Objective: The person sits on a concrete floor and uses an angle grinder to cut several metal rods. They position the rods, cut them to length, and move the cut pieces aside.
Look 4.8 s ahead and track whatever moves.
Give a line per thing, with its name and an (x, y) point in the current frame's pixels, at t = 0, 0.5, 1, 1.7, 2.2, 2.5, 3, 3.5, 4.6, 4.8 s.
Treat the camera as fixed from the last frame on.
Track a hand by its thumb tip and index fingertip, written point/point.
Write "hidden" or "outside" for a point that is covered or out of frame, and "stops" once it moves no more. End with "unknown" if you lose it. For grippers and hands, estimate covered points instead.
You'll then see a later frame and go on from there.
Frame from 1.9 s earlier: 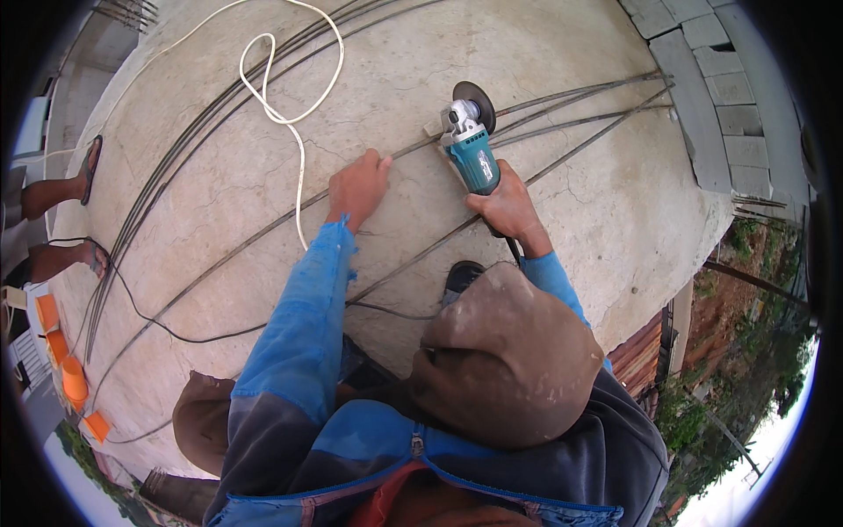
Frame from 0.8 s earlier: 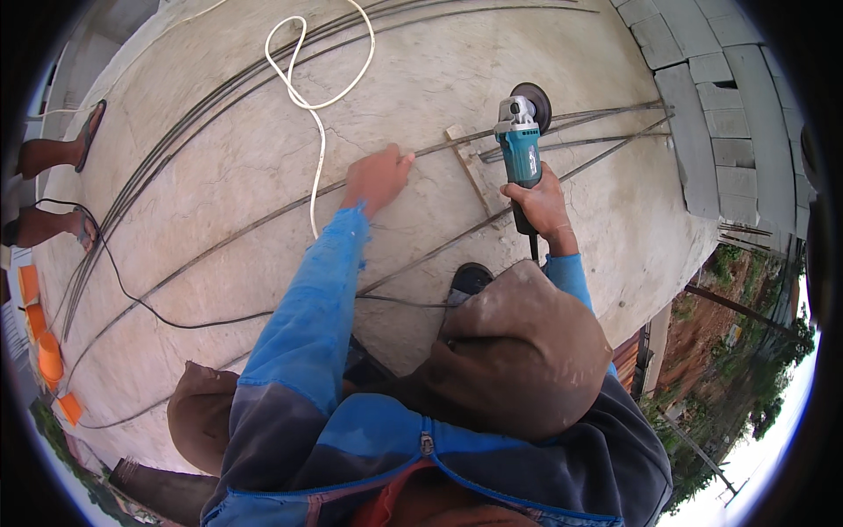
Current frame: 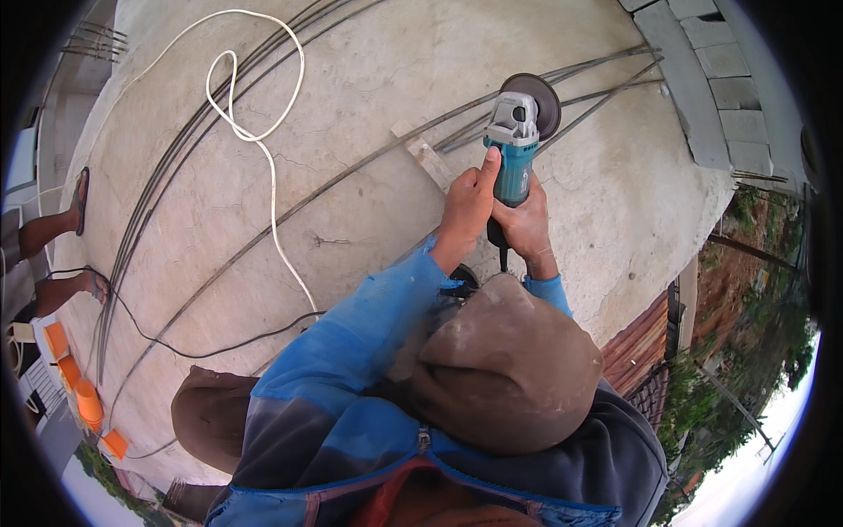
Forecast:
teal angle grinder: (512, 155) (553, 174) (590, 220) (584, 218) stops
short wooden plank: (429, 159) (429, 159) (429, 159) (429, 159) (429, 159) (429, 159) (443, 166) (438, 175) (426, 180) (423, 180)
long steel rod: (296, 208) (296, 208) (318, 187) (327, 194) stops
long steel rod: (421, 242) (421, 242) (421, 242) (421, 242) (421, 242) (421, 242) (435, 225) (432, 222) (422, 228) (414, 240)
left hand: (489, 150)/(495, 191) (511, 203)/(492, 214) (326, 220)/(325, 201) (378, 246)/(371, 212) (407, 251)/(397, 220) (433, 232)/(414, 196) (450, 227)/(436, 227) (447, 222)/(435, 222) (432, 230)/(420, 234) (426, 226)/(416, 225)
right hand: (484, 196)/(500, 171) (532, 209)/(544, 198) (560, 234)/(594, 242) (556, 237)/(594, 239) (525, 240)/(547, 229) (462, 226)/(482, 204) (458, 221)/(477, 204) (452, 227)/(472, 213) (446, 232)/(462, 219) (453, 239)/(474, 220)

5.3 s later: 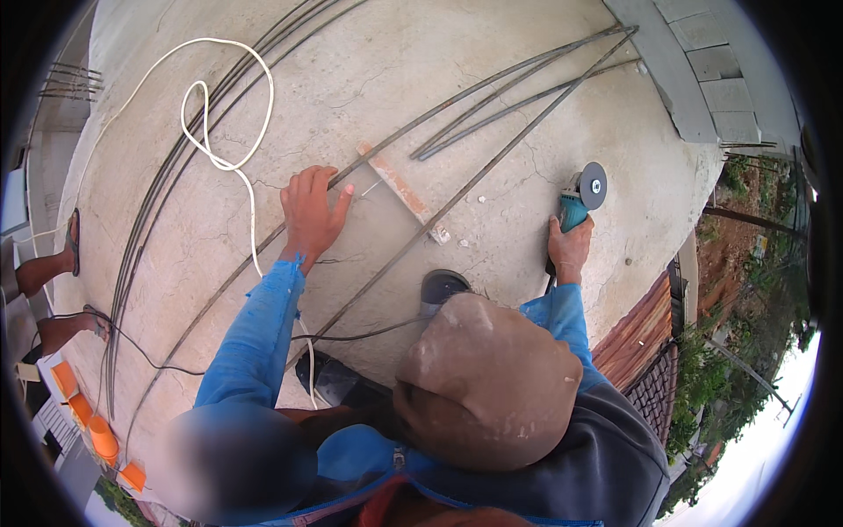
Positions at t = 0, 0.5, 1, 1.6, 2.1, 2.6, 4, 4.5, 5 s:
teal angle grinder: (576, 208) (538, 191) (541, 197) (582, 206) (466, 159) (408, 157) stops
long steel rod: (274, 235) (274, 235) (274, 235) (274, 235) (241, 260) (229, 277) (210, 295) stops
left hand: (349, 191)/(334, 172) (527, 258)/(514, 229) (523, 259)/(501, 222) (556, 267)/(545, 226) (317, 166)/(312, 184) (317, 173)/(319, 187) (322, 169)/(326, 187) stops
right hand: (552, 217)/(587, 214) (547, 203)/(512, 185) (555, 207)/(515, 205) (564, 229)/(541, 210) (460, 205)/(480, 174) (417, 199)/(435, 170) (421, 195)/(434, 177) stops

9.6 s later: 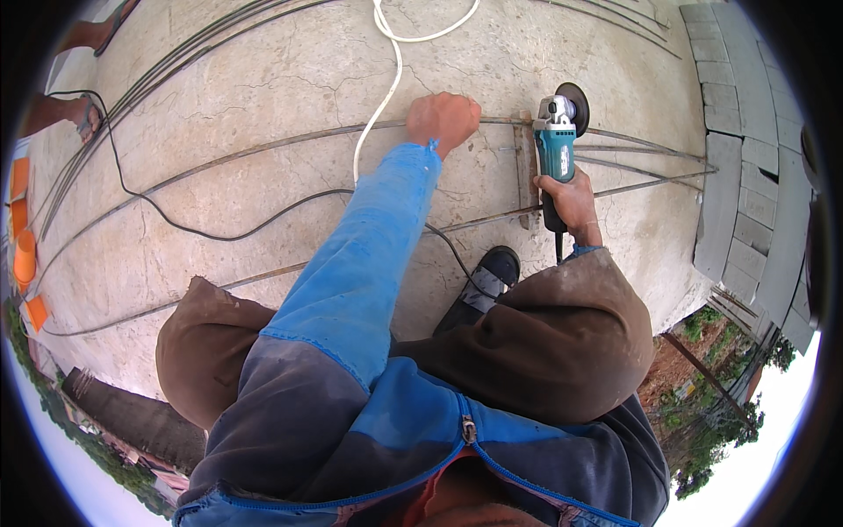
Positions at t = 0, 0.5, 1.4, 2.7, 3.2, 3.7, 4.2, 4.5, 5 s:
long steel rod: (342, 130) (341, 132) (341, 131) (343, 130) (347, 128) (369, 123) (342, 129) stops
left hand: (471, 103)/(455, 118) (470, 105)/(456, 118) (470, 103)/(455, 117) (472, 102)/(455, 117) (462, 100)/(447, 115) (461, 97)/(438, 110) (463, 98)/(442, 113) stops

